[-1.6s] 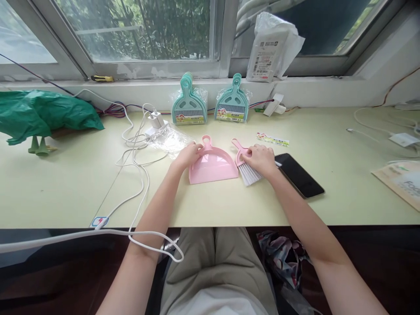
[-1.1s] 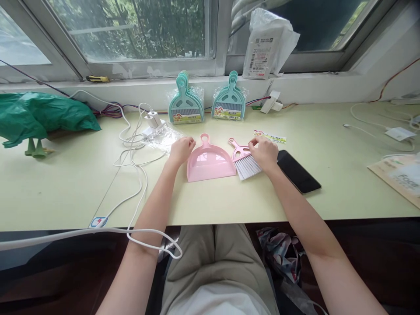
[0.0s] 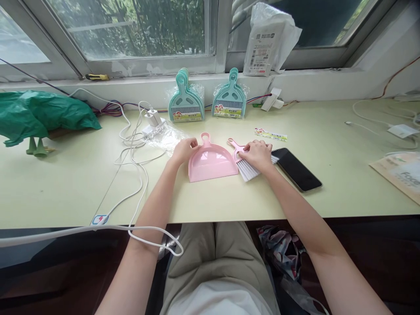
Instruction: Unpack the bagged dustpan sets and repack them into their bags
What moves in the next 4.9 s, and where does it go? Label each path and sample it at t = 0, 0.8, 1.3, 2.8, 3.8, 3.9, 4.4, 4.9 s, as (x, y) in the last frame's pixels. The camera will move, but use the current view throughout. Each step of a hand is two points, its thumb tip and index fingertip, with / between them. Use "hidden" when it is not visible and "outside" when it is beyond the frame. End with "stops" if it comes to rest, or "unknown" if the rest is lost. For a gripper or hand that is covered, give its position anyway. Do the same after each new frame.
pink dustpan: (211, 163) (233, 162) (238, 161) (241, 156) stops
pink hand brush: (245, 160) (236, 160) (237, 162) (239, 158) stops
left hand: (200, 147)/(196, 150) (221, 154)/(215, 160) (218, 156)/(221, 153) (217, 157)/(220, 156) stops
right hand: (241, 153)/(245, 152) (232, 152)/(235, 151) (228, 156)/(230, 155) stops

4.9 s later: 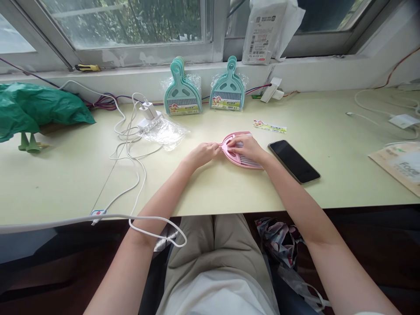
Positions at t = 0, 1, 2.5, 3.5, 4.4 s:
pink dustpan: (238, 149) (238, 148) (211, 133) (207, 133) (221, 131)
pink hand brush: (237, 151) (237, 150) (210, 134) (207, 134) (215, 135)
printed paper label strip: (270, 127) (270, 127) (270, 128) (232, 141) (246, 146)
left hand: (213, 150)/(219, 150) (213, 150)/(219, 149) (202, 128)/(201, 120) (199, 131)/(200, 124) (217, 137)/(215, 126)
right hand: (229, 149)/(227, 148) (228, 149)/(226, 148) (246, 133)/(257, 125) (230, 146)/(229, 138) (220, 143)/(223, 125)

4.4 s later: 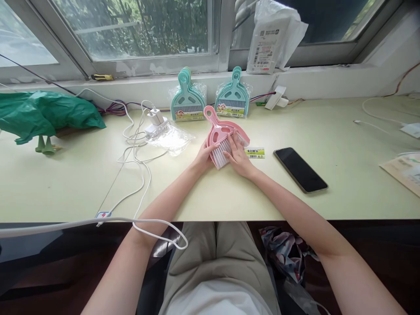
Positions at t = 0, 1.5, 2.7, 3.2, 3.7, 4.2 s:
printed paper label strip: (250, 152) (228, 157) (228, 153) (227, 146) (227, 146) (230, 144)
right hand: (224, 149)/(227, 132) (234, 151)/(235, 145) (236, 143)/(245, 146) (239, 139)/(240, 137) (233, 143)/(233, 142) (234, 143)/(235, 141)

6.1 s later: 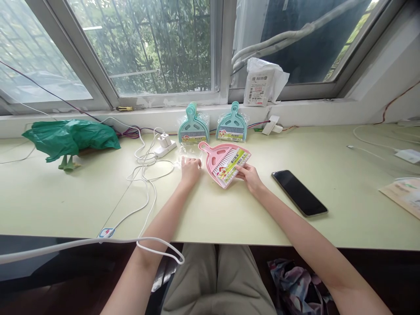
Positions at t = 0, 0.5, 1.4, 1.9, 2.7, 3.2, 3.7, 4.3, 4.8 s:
pink dustpan: (223, 162) (222, 163) (222, 168) (228, 162) (228, 161) (230, 157) (230, 151) (229, 151) (227, 155)
pink hand brush: (222, 160) (221, 162) (220, 167) (227, 161) (227, 161) (228, 155) stops
printed paper label strip: (233, 167) (232, 169) (230, 170) (236, 166) (235, 166) (236, 163) stops
clear plastic bag: (188, 153) (191, 154) (193, 148) (191, 153) (197, 147) (211, 145) (212, 143) (214, 141) (220, 140)
left hand: (195, 167)/(201, 166) (198, 168)/(204, 165) (193, 163)/(199, 148) (189, 162)/(193, 147) (199, 164)/(206, 150) (211, 167)/(217, 152) unknown
right hand: (234, 165)/(234, 165) (235, 167)/(233, 166) (233, 169)/(230, 167) (239, 166)/(237, 165) (238, 166)/(237, 164) (238, 164)/(238, 162) stops

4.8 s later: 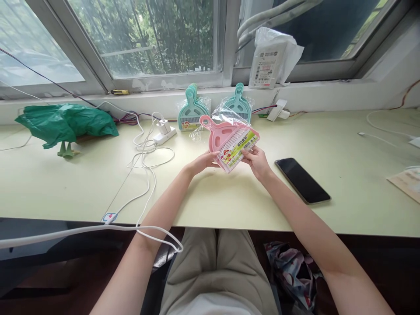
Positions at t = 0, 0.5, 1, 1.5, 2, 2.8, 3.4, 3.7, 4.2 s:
clear plastic bag: (221, 124) (226, 125) (229, 129) (232, 133) (232, 136) (231, 139) stops
left hand: (221, 152)/(227, 152) (226, 153)/(233, 154) (223, 149)/(228, 142) (227, 151)/(230, 145) (227, 153)/(228, 149) stops

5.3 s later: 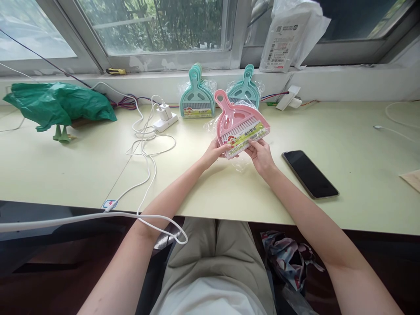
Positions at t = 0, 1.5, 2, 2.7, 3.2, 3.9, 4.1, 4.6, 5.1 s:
pink dustpan: (239, 124) (242, 123) (244, 123) (243, 124) (244, 123) (244, 124) (243, 124) (232, 123) (225, 124)
pink hand brush: (238, 123) (241, 123) (243, 123) (243, 124) (243, 123) (243, 124) (243, 124) (230, 122) (224, 122)
printed paper label strip: (245, 136) (247, 137) (249, 138) (249, 138) (249, 138) (248, 138) (248, 138) (238, 135) (231, 133)
clear plastic bag: (238, 129) (242, 129) (243, 129) (244, 130) (244, 129) (244, 130) (244, 129) (232, 132) (226, 130)
left hand: (234, 146)/(234, 137) (235, 148)/(236, 137) (236, 149)/(237, 140) (237, 148)/(237, 138) (237, 148)/(236, 136) (236, 148)/(236, 136) (236, 148)/(236, 136) (224, 143)/(226, 134) (214, 138)/(218, 134)
right hand: (248, 139)/(250, 136) (262, 133)/(255, 135) (266, 131)/(258, 134) (265, 132)/(258, 134) (265, 133)/(258, 134) (265, 132)/(257, 135) (265, 132)/(257, 135) (261, 131)/(253, 137) (258, 138)/(260, 123)

